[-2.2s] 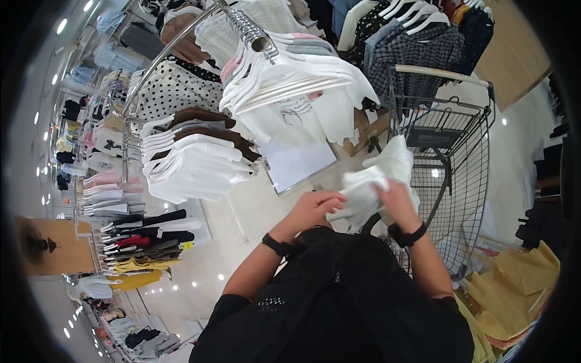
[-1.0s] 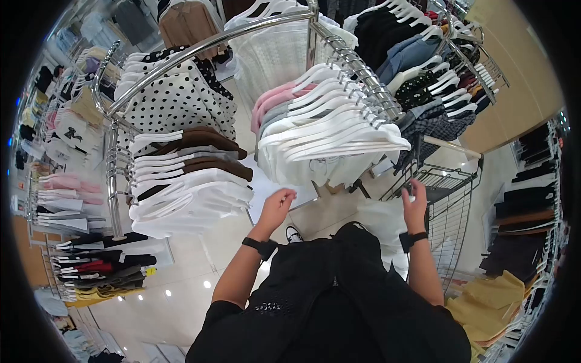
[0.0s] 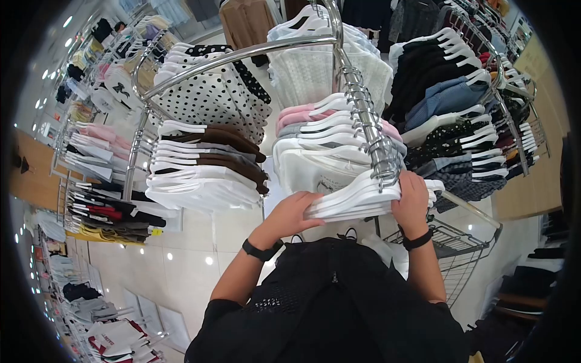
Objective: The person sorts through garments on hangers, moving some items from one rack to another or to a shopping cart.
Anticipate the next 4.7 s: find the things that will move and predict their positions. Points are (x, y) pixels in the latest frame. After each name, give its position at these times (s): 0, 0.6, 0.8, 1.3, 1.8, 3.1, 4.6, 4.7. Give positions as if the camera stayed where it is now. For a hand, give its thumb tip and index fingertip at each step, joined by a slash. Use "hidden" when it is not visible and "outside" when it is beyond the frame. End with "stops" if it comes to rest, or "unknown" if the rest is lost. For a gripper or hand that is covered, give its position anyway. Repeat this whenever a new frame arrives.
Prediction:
bunch of white hangers: (368, 199) (414, 207) (449, 233) (462, 205) (376, 177) (341, 162) stops
white printed T-shirt: (322, 177) (345, 181) (358, 194) (353, 218) (328, 240) (340, 224) (291, 235) (286, 235)
single white hanger: (331, 154) (356, 163) (378, 179) (350, 241) (333, 234) (353, 216) (353, 189) (345, 189)
left hand: (320, 216)/(321, 196) (318, 173)/(316, 165) (338, 180)/(336, 172) (317, 228)/(313, 223) (294, 230)/(289, 223) (311, 216)/(321, 209) (286, 228)/(296, 230) (280, 228)/(290, 230)
right hand: (398, 192)/(398, 170) (462, 200)/(464, 191) (492, 215)/(499, 204) (503, 208)/(509, 200) (413, 174)/(412, 153) (361, 215)/(370, 210) (363, 173)/(368, 175) (358, 172)/(364, 174)

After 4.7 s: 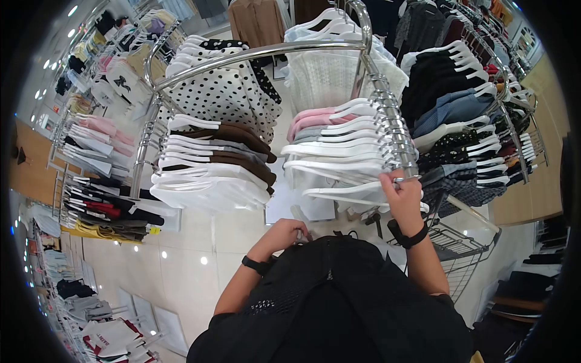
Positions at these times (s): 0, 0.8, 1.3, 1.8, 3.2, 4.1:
white printed T-shirt: (302, 237) (290, 239) (328, 266) (361, 295) (383, 268) (391, 254)
left hand: (296, 230)/(306, 231) (288, 241)/(300, 247) (307, 256)/(315, 256) (367, 290)/(373, 283) (277, 246)/(278, 247) (191, 296)/(195, 304)
right hand: (382, 175)/(386, 178) (325, 251)/(325, 239) (350, 277)/(351, 269) (367, 296)/(370, 284) (399, 265)/(418, 264) (425, 217)/(429, 210)

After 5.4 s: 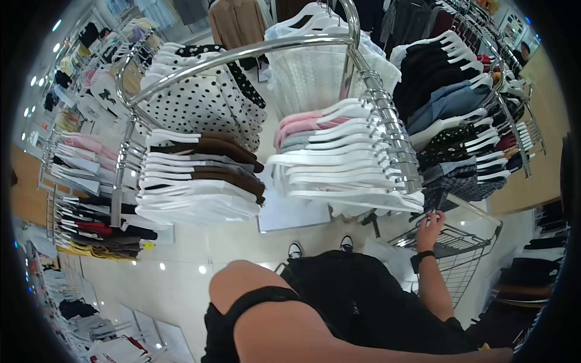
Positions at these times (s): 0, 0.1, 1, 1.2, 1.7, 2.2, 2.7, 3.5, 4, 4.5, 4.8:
bunch of white hangers: (350, 180) (350, 180) (350, 180) (350, 180) (357, 178) (367, 180) (367, 185) (398, 196) (416, 200) (500, 194) (467, 186)
white printed T-shirt: (340, 207) (340, 207) (340, 207) (340, 207) (340, 207) (340, 207) (340, 207) (347, 189) (346, 185) (373, 219) (352, 238)
single white hanger: hidden hidden hidden hidden hidden hidden hidden (353, 161) (356, 162) (381, 210) (358, 251)
left hand: (299, 303)/(317, 300) (280, 299)/(300, 297) (359, 342)/(372, 330) (357, 203)/(362, 185) (344, 196)/(340, 154) (343, 199)/(337, 157) (345, 203)/(338, 162) (326, 184)/(327, 169) (327, 178)/(325, 170) (351, 210)/(349, 203) (328, 246)/(327, 239)
right hand: (426, 219)/(427, 215) (426, 216)/(427, 213) (445, 200)/(443, 196) (413, 200)/(417, 180) (388, 191)/(390, 171) (398, 188)/(398, 167) (399, 188)/(400, 165) (428, 190)/(428, 166) (453, 183)/(456, 164) (537, 212)/(542, 202) (502, 193)/(505, 179)

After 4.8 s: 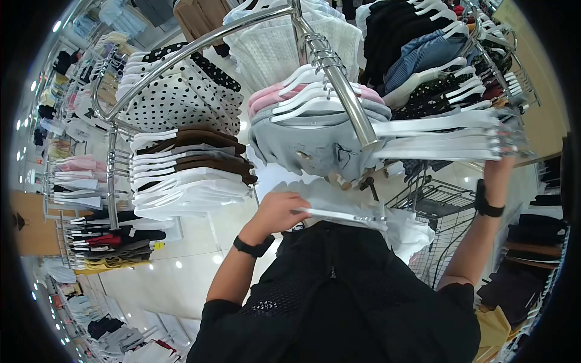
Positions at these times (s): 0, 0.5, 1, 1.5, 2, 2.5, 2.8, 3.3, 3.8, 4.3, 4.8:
bunch of white hangers: (445, 136) (345, 139) (320, 140) (323, 135) stops
white printed T-shirt: (340, 204) (336, 221) (325, 210) (329, 201) (343, 202) (306, 218) (292, 206) (311, 203) (308, 212) (284, 197) (303, 207)
single white hanger: (343, 216) (324, 218) (319, 204) (340, 196) (364, 185) (371, 172) (346, 163) (336, 153) stops
left hand: (308, 214)/(307, 207) (290, 224)/(287, 218) (285, 216)/(281, 210) (306, 208)/(303, 200) (297, 204)/(292, 205) (306, 212)/(302, 216) (305, 213)/(301, 217) (304, 212)/(301, 210) (297, 215)/(296, 210) (237, 189)/(240, 196) (300, 214)/(300, 208)
right hand: (492, 143)/(493, 128) (386, 125)/(376, 100) (368, 136)/(367, 113) (342, 197)/(344, 193) (421, 159)/(410, 175) (407, 144)/(411, 152) (353, 148)/(359, 145) (330, 212)/(325, 198) (326, 212)/(320, 204) (335, 190)/(338, 189) (301, 220)/(298, 199)

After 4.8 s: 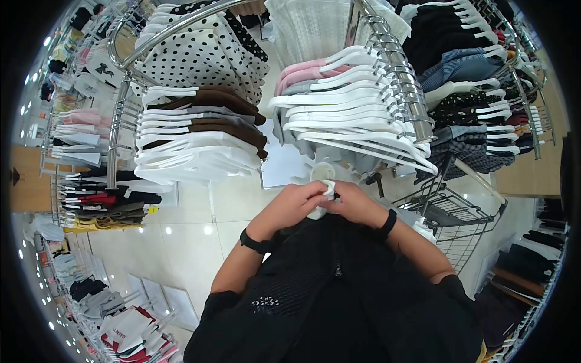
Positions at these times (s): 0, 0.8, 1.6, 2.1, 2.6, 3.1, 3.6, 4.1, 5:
bunch of white hangers: (350, 118) (350, 118) (350, 118) (350, 118) (350, 118) (350, 118) (363, 145) (360, 143) (361, 123)
white printed T-shirt: (324, 191) (346, 215) (412, 259) (395, 243) (394, 237) (400, 228) stops
left hand: (323, 198)/(323, 192) (325, 217)/(328, 205) (348, 253)/(349, 248) (271, 254)/(273, 254) (269, 228)/(270, 229) (291, 161)/(291, 151) (319, 157)/(325, 134) (314, 155)/(322, 137) (328, 147)/(327, 103)
right hand: (322, 204)/(321, 182) (362, 227)/(364, 220) (428, 275)/(439, 269) (395, 258)/(413, 249) (398, 258)/(413, 255) (399, 160)/(414, 134) (398, 147)/(405, 133) (401, 149)/(402, 132) (391, 143)/(408, 109)

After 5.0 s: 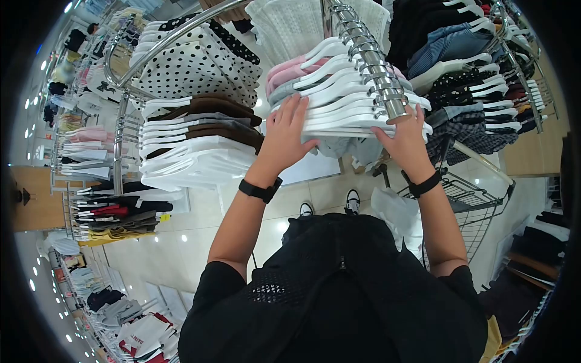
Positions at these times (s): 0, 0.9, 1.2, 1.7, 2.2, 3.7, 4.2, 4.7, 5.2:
bunch of white hangers: (350, 113) (352, 124) (368, 122) (364, 139) (373, 136) (294, 167) (298, 178) (272, 145) (243, 89)
left hand: (316, 139)/(308, 97) (312, 140)/(304, 110) (299, 115)/(295, 103) (326, 155)/(327, 126) (335, 159)/(337, 114) (255, 168)/(263, 146) (248, 149)/(247, 138) (241, 100)/(239, 86) (222, 56)/(225, 53)
right hand: (379, 130)/(390, 93) (393, 121)/(393, 96) (415, 114)/(412, 96) (408, 131)/(405, 100) (415, 128)/(409, 97) (315, 195)/(317, 153) (297, 205)/(292, 175) (246, 158)/(234, 135) (213, 98)/(217, 81)

